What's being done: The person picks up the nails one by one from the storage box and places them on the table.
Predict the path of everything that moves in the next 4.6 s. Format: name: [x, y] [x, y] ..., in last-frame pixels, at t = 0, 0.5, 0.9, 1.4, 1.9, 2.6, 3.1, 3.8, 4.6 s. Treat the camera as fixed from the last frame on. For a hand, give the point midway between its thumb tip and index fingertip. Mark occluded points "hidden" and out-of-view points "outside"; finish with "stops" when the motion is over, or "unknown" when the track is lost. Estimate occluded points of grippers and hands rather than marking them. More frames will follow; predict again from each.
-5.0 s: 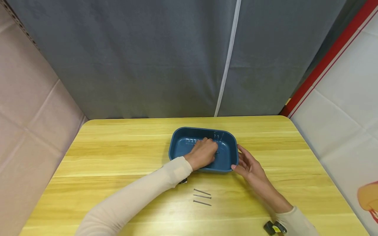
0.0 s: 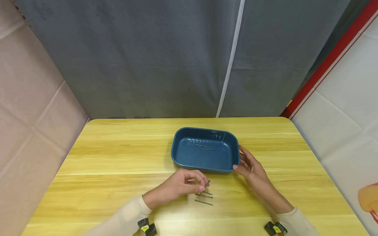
thin steel nail: [205, 187] [203, 192] [200, 189] [194, 186] [192, 186] [190, 187] stops
left hand: [205, 190] [201, 197] [196, 194] [189, 189] [187, 189] [197, 188] [200, 178] [204, 164] [205, 154]

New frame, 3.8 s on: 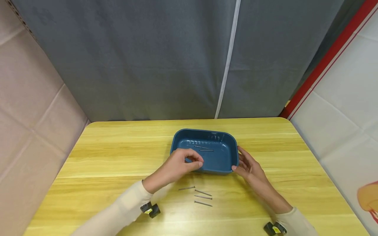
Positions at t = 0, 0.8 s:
left hand: [202, 165] [204, 155]

